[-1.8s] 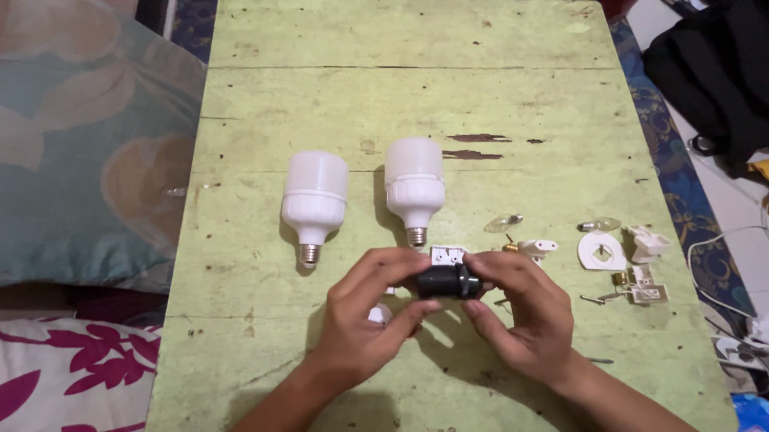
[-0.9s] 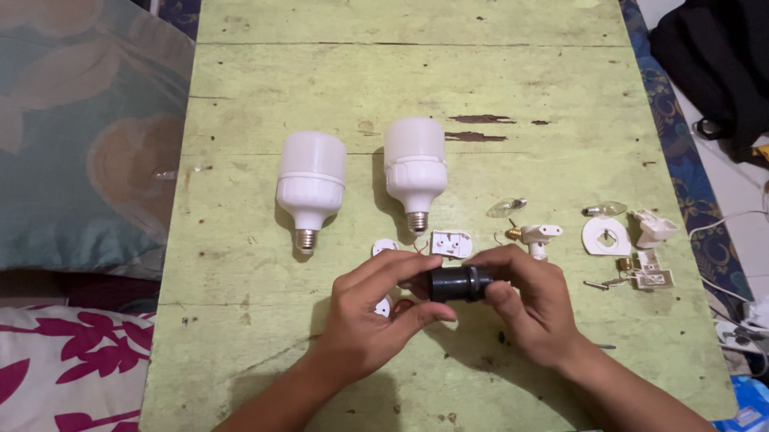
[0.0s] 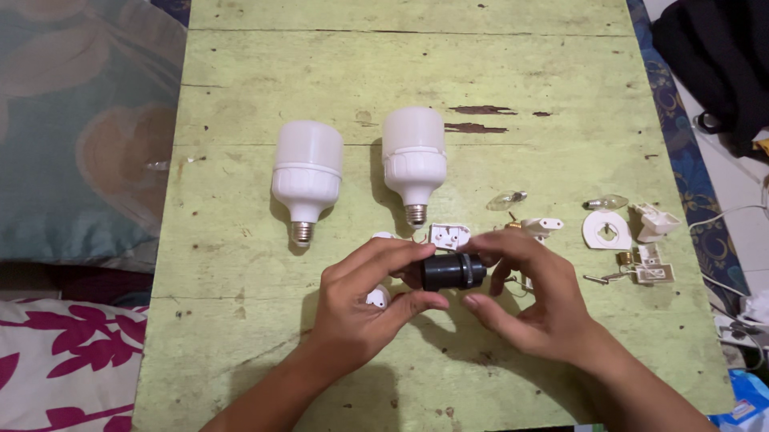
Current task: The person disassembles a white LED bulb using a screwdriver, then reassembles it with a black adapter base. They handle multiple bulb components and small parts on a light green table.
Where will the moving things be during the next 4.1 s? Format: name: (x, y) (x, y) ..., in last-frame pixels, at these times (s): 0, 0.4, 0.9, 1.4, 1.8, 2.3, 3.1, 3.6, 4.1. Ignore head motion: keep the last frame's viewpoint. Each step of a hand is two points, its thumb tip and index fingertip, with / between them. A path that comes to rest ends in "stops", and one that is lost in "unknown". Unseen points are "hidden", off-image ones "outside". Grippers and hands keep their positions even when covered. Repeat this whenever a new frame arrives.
black lamp socket adapter: (453, 271) (456, 275) (456, 277) (454, 274) (451, 271) (453, 272) (452, 274) (375, 238) (388, 236)
left hand: (442, 304)/(433, 247) (444, 305)/(437, 250) (449, 309)/(438, 249) (449, 307)/(439, 249) (449, 304)/(435, 245) (445, 303)/(435, 247) (439, 298)/(428, 257) (382, 256)/(355, 219) (387, 255)/(358, 185)
right hand: (476, 297)/(477, 245) (473, 298)/(475, 243) (473, 299)/(474, 251) (469, 297)/(472, 239) (466, 292)/(469, 242) (471, 287)/(470, 248) (467, 294)/(475, 246) (656, 278)/(673, 238) (549, 272)/(565, 244)

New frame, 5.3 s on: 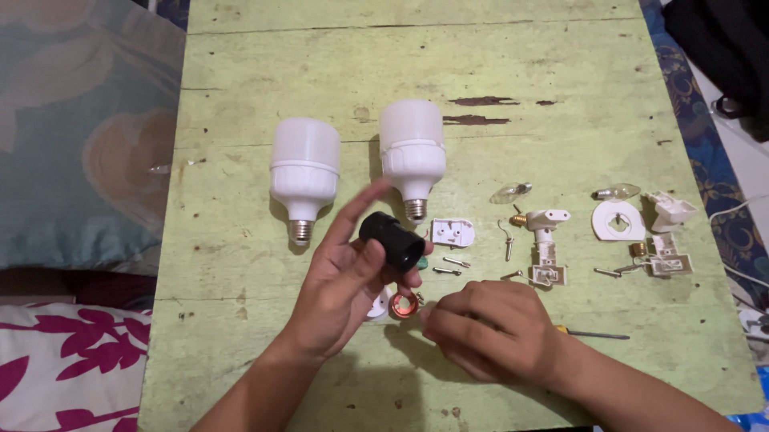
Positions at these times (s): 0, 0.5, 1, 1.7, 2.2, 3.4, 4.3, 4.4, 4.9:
black lamp socket adapter: (393, 241) (404, 244) (311, 267) (299, 280) (299, 280) (299, 280) (319, 224) (325, 228) (342, 230)
large white LED bulb: (304, 173) (304, 173) (304, 173) (304, 173) (301, 164) (299, 159) (468, 135) (492, 150) (441, 156)
left hand: (370, 245)/(384, 192) (420, 265)/(398, 203) (326, 281)/(298, 243) (332, 308)/(281, 258) (342, 189)/(248, 121) (289, 236)/(278, 226) (339, 249)/(328, 204) (344, 252)/(323, 210) (363, 250)/(340, 212)
right hand: (431, 330)/(433, 318) (431, 321)/(431, 301) (429, 318)/(429, 304) (429, 314)/(429, 301) (429, 298)/(428, 285) (283, 185)/(300, 99) (449, 199)/(561, 114) (464, 211)/(591, 141) (477, 204)/(533, 115)

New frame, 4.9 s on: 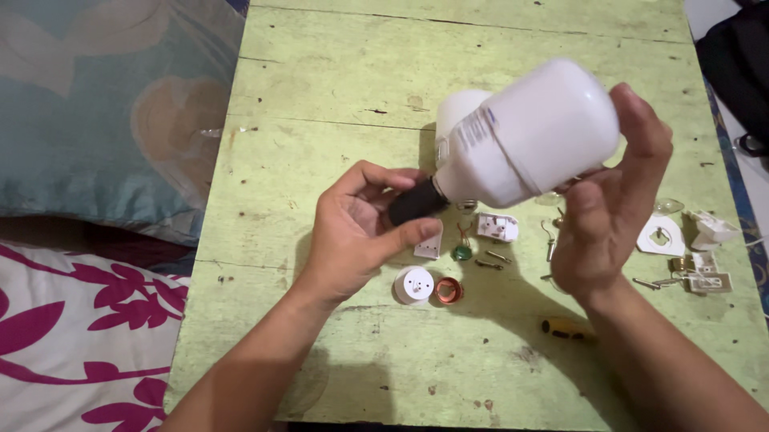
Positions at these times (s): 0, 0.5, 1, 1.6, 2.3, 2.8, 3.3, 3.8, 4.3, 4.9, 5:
black lamp socket adapter: (416, 203) (381, 177) (378, 173) (385, 173) (389, 178) (385, 177) (385, 180) (393, 186) (393, 186) (395, 192) (400, 198)
large white LED bulb: (529, 138) (491, 149) (487, 157) (490, 163) (496, 161) (485, 150) (487, 168) (497, 180) (501, 165) (482, 137) (487, 146)
left hand: (432, 226)/(410, 187) (404, 198)/(394, 156) (401, 189)/(393, 151) (409, 185)/(402, 152) (409, 189)/(409, 158) (402, 184)/(404, 157) (404, 187)/(402, 160) (411, 196)/(411, 168) (412, 199)/(411, 166) (426, 210)/(404, 168) (428, 216)/(408, 170)
right hand: (571, 185)/(632, 104) (564, 180)/(578, 133) (557, 175)/(565, 140) (573, 173)/(563, 138) (577, 177)/(563, 111) (621, 128)/(559, 127) (607, 133)/(540, 147) (582, 155)/(547, 138) (545, 206)/(552, 108) (514, 179)/(558, 101) (484, 204)/(558, 90)

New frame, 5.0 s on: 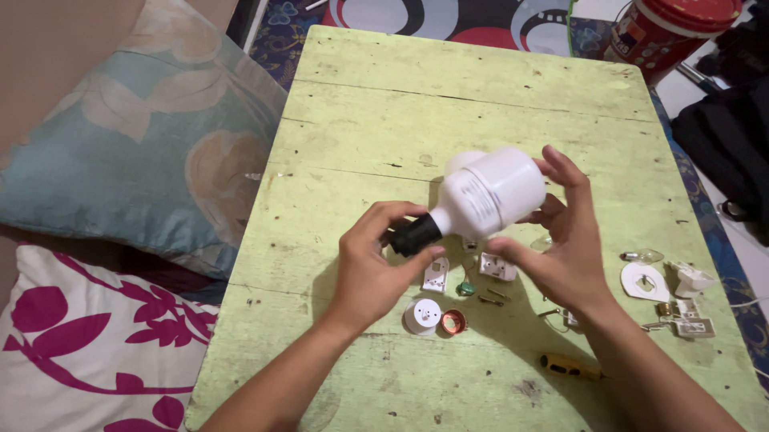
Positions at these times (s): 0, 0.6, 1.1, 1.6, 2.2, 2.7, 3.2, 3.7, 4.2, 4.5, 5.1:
black lamp socket adapter: (416, 235) (371, 259) (334, 265) (334, 264) (333, 264) (337, 264) stops
large white LED bulb: (490, 194) (401, 189) (354, 201) (349, 199) (349, 199) (340, 198) (353, 198) stops
copper-red threaded ring: (453, 322) (453, 322) (453, 322) (453, 322) (453, 322) (453, 322) (453, 322) (453, 322) (453, 322) (453, 322) (471, 311)
left hand: (440, 251)/(424, 211) (354, 184)/(371, 156) (350, 176)/(351, 149) (350, 174)/(340, 146) (352, 172)/(340, 147) (364, 190)/(345, 163) (443, 244)/(434, 238) (460, 270)/(440, 255) (460, 364)/(436, 293) (439, 358)/(444, 298) (468, 344)/(450, 288)
right hand: (489, 242)/(546, 152) (401, 242)/(419, 139) (359, 239)/(358, 154) (349, 241)/(348, 148) (352, 244)/(352, 149) (425, 210)/(428, 167) (523, 243)/(524, 227) (515, 263)/(518, 248) (488, 317)/(482, 286) (477, 349)/(469, 300) (480, 332)/(474, 299)

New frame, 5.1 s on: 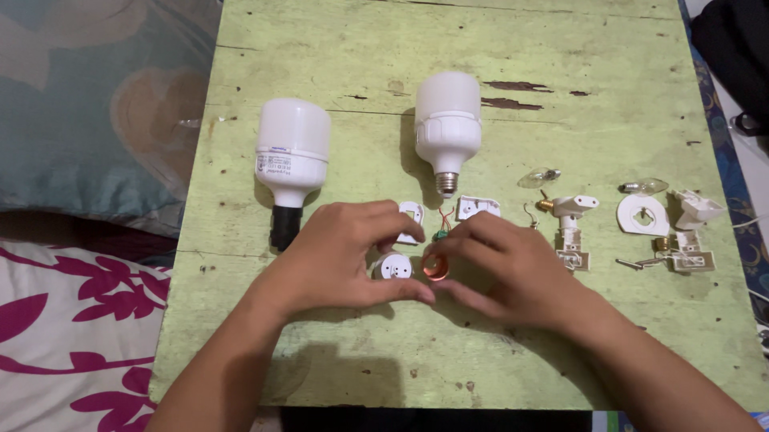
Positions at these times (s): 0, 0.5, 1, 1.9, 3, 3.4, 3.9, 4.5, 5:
copper-red threaded ring: (435, 266) (450, 239) (433, 227) (437, 245) (431, 272) stops
left hand: (427, 305)/(410, 245) (440, 271)/(446, 218) (423, 246)/(435, 207) (435, 268)/(448, 227) (419, 218)/(408, 212) (417, 214)/(411, 207) (443, 230)/(439, 195) (416, 209)/(411, 186) (416, 218)/(415, 197)
right hand: (443, 288)/(436, 256) (451, 262)/(460, 225) (475, 234)/(490, 205) (450, 256)/(440, 244) (489, 231)/(491, 201) (493, 228)/(491, 203) (499, 223)/(501, 197) (495, 227)/(488, 192) (486, 234)/(482, 214)

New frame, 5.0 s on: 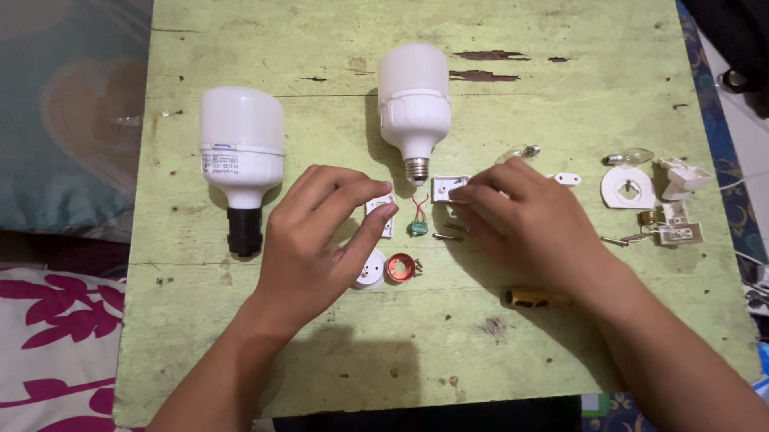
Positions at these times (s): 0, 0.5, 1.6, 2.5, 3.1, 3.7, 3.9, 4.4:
white plug housing half with square hole: (380, 216) (382, 216) (391, 204) (411, 223) (407, 219) (413, 223) (415, 226) (418, 230)
metal plug pin: (448, 238) hidden (447, 237) (470, 233) (465, 207) (457, 228) (458, 231) (454, 236)
left hand: (386, 210)/(382, 188) (352, 236)/(394, 199) (395, 230)/(407, 180) (416, 247)/(424, 198) (415, 241)/(425, 187) (420, 245)/(431, 198) (422, 247)/(431, 196) (426, 247)/(428, 203)
right hand: (465, 221)/(459, 199) (446, 240)/(442, 217) (460, 250)/(459, 237) (498, 230)/(484, 221) (493, 211)/(484, 199) (473, 237)/(462, 217) stops

